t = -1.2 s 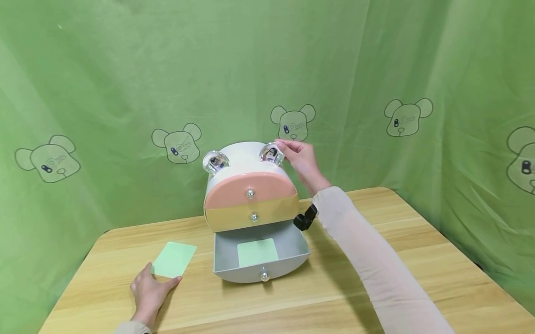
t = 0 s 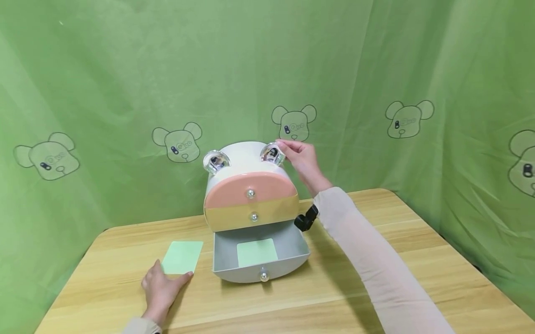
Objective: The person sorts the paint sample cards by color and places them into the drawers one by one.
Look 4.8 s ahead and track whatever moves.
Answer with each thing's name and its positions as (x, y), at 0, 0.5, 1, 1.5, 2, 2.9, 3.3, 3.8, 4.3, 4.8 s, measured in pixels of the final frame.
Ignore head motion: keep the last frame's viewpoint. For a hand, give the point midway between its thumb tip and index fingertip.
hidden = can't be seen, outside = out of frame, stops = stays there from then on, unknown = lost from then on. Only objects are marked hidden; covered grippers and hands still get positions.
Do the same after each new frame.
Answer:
light green paint sample card: (182, 258) (185, 255) (185, 253) (183, 253) (183, 253) (183, 252) (182, 250) (179, 251) (173, 246) (187, 247)
left hand: (188, 266) (193, 264) (191, 261) (189, 262) (188, 261) (188, 261) (184, 259) (174, 258) (165, 251) (177, 242)

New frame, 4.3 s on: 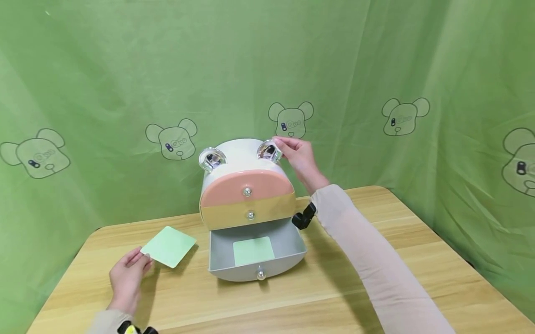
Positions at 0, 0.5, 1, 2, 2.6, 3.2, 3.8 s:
light green paint sample card: (169, 247) (183, 249) (233, 246) (254, 247) stops
gray drawer with pearl knob: (257, 254) (257, 254) (257, 254) (257, 254) (257, 254) (256, 250) (254, 238)
left hand: (161, 250) (173, 241) (222, 229) (238, 238) (274, 284) (274, 272) (271, 253)

